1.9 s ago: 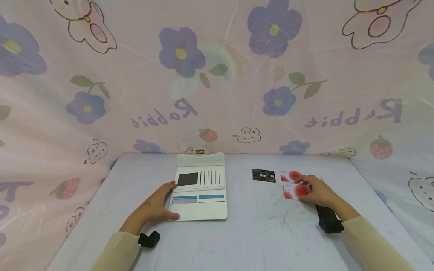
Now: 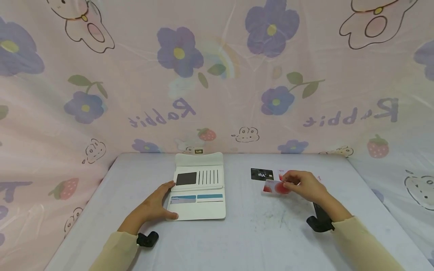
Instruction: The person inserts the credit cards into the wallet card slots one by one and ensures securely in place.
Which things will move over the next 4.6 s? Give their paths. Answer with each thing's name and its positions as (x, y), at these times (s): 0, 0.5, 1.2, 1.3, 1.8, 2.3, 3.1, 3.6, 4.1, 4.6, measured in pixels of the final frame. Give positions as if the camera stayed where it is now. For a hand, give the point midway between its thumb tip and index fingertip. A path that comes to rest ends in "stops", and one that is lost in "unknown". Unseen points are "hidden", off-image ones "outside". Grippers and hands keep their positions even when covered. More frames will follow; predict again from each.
red and white card: (277, 187) (267, 186) (252, 184) (249, 185) (239, 185) (227, 186) (213, 187) (212, 188) stops
right hand: (285, 185) (276, 185) (261, 182) (259, 182) (248, 182) (236, 184) (224, 186) (222, 187) (221, 188) (220, 191)

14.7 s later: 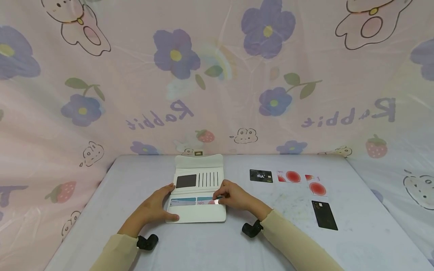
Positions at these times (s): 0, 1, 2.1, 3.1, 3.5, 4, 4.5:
right hand: (217, 203) (218, 202) (243, 192) (279, 192) (297, 197) (315, 209) (319, 212)

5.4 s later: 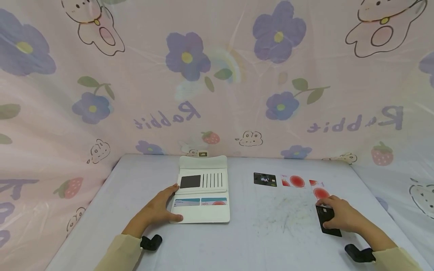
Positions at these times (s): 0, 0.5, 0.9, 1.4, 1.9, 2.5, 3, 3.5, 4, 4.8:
plain black chip card: (328, 221) (329, 224) (330, 224) (329, 224) (328, 221) (328, 220) (331, 221) (322, 216) (297, 203) (269, 194)
right hand: (324, 217) (327, 216) (327, 220) (327, 220) (326, 218) (325, 216) (329, 210) (322, 202) (302, 191) (276, 184)

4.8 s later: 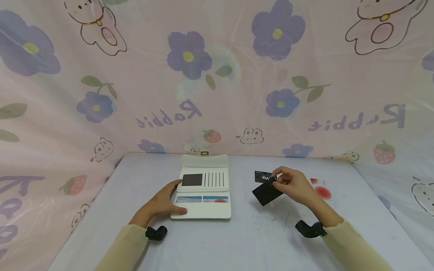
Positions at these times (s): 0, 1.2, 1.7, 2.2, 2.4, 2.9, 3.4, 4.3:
plain black chip card: (269, 191) (231, 178) (218, 177) (216, 178) stops
right hand: (276, 182) (240, 174) (228, 174) (225, 175) (225, 177) (224, 177) (222, 177) (225, 181)

